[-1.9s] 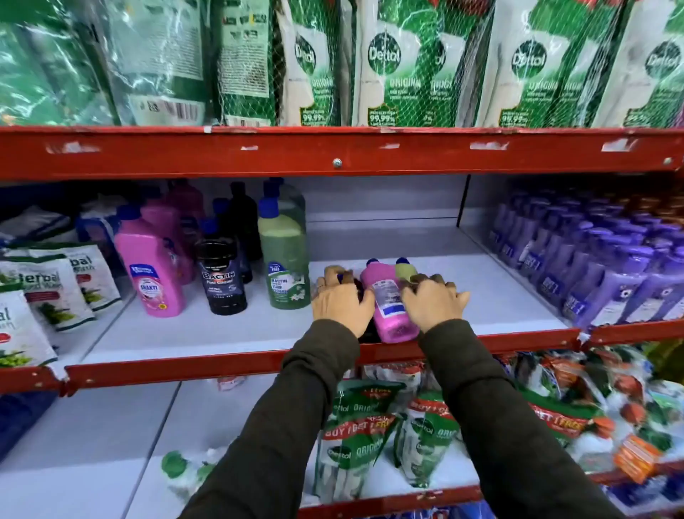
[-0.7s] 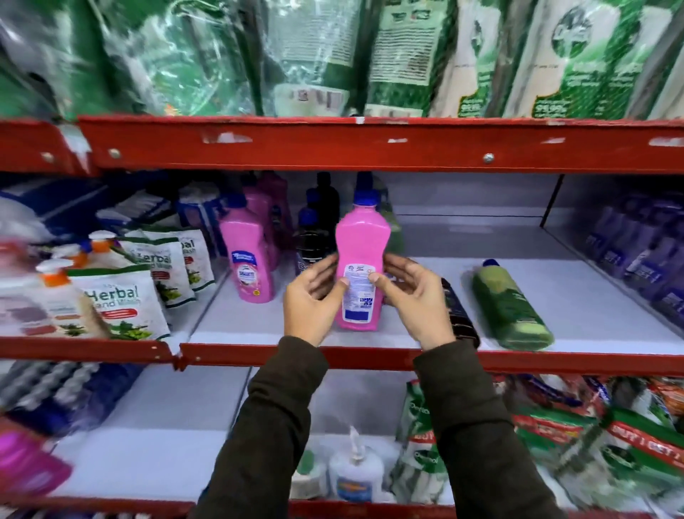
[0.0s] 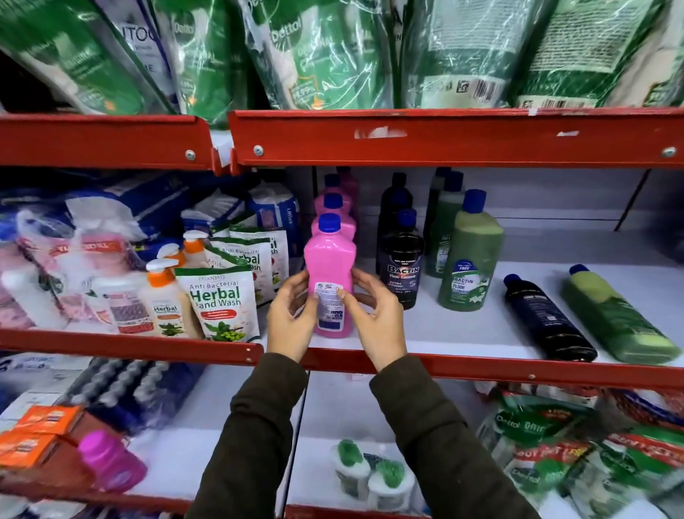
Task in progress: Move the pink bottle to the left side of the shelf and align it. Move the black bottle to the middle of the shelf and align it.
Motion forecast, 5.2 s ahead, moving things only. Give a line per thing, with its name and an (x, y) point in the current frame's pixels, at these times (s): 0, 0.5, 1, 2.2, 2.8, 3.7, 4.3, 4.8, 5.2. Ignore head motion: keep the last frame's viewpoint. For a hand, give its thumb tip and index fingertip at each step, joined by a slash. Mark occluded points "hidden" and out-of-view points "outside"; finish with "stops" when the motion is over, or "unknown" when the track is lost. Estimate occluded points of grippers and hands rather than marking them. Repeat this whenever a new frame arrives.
black bottle with blue cap: (548, 320) (548, 320) (548, 320) (535, 314) (544, 299) (408, 288) stops
left hand: (319, 294)/(311, 273) (302, 291)/(306, 275) (322, 302)/(322, 279) (465, 301)/(464, 282) (542, 316)/(534, 295) (383, 304)/(388, 288) (401, 304)/(397, 274) (387, 300)/(392, 284) (457, 305)/(455, 283)
right hand: (340, 291)/(350, 268) (342, 294)/(353, 284) (323, 321)/(347, 282) (557, 301)/(553, 295) (564, 315)/(577, 293) (420, 315)/(436, 284) (423, 331)/(429, 302) (428, 319)/(425, 292) (545, 304)/(541, 284)

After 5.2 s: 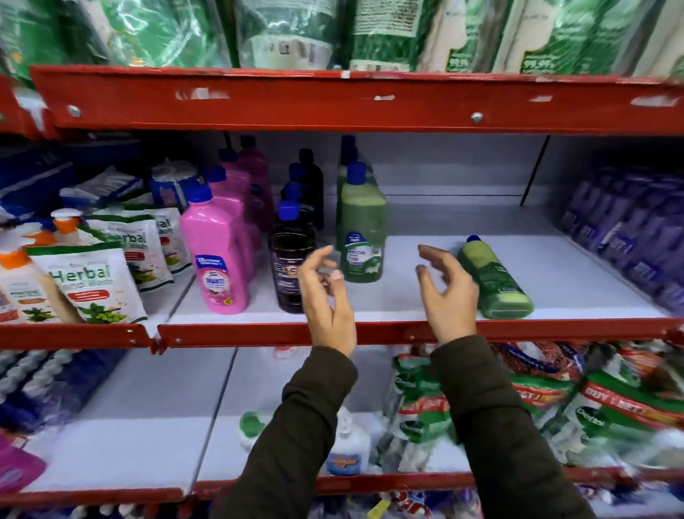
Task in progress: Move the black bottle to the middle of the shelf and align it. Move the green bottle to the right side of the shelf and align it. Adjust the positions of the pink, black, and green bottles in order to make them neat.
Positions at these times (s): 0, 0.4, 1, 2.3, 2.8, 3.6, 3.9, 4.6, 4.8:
black bottle with blue cap: (292, 260) (292, 260) (292, 260) (292, 260) (292, 260) (292, 260) (292, 260) (296, 273) (293, 275)
green bottle with blue cap: (495, 280) (493, 279) (466, 246) (374, 256) (374, 253) (386, 262) stops
left hand: (334, 272)/(331, 251) (479, 273)/(470, 283) (440, 274)/(432, 258) (354, 264)/(359, 250) (327, 259)/(352, 247) (332, 275)/(357, 263) (272, 286)/(289, 266) (236, 273)/(267, 254) (239, 274)/(266, 253)
right hand: (422, 269)/(419, 250) (508, 288)/(517, 293) (455, 281)/(476, 254) (379, 298)/(385, 272) (404, 270)/(400, 255) (437, 284)/(423, 267) (365, 306)/(352, 279) (339, 281)/(323, 259) (330, 282)/(322, 259)

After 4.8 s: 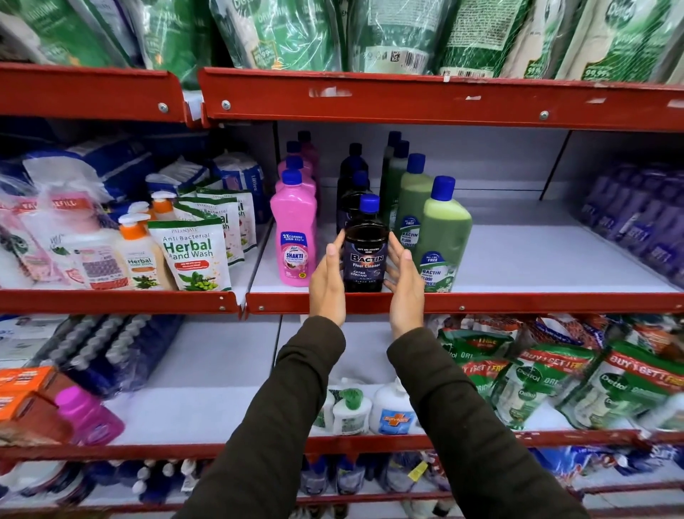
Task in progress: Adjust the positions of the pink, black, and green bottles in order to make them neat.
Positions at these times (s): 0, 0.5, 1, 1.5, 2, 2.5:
left hand: (335, 242)/(345, 229) (268, 244)/(265, 228) (254, 235)/(275, 228) (256, 246)/(275, 240) (333, 267)/(335, 243) (355, 267)/(340, 245)
right hand: (403, 252)/(389, 235) (315, 253)/(321, 236) (316, 240)/(309, 227) (311, 252)/(307, 234) (391, 266)/(394, 249) (389, 267)/(388, 247)

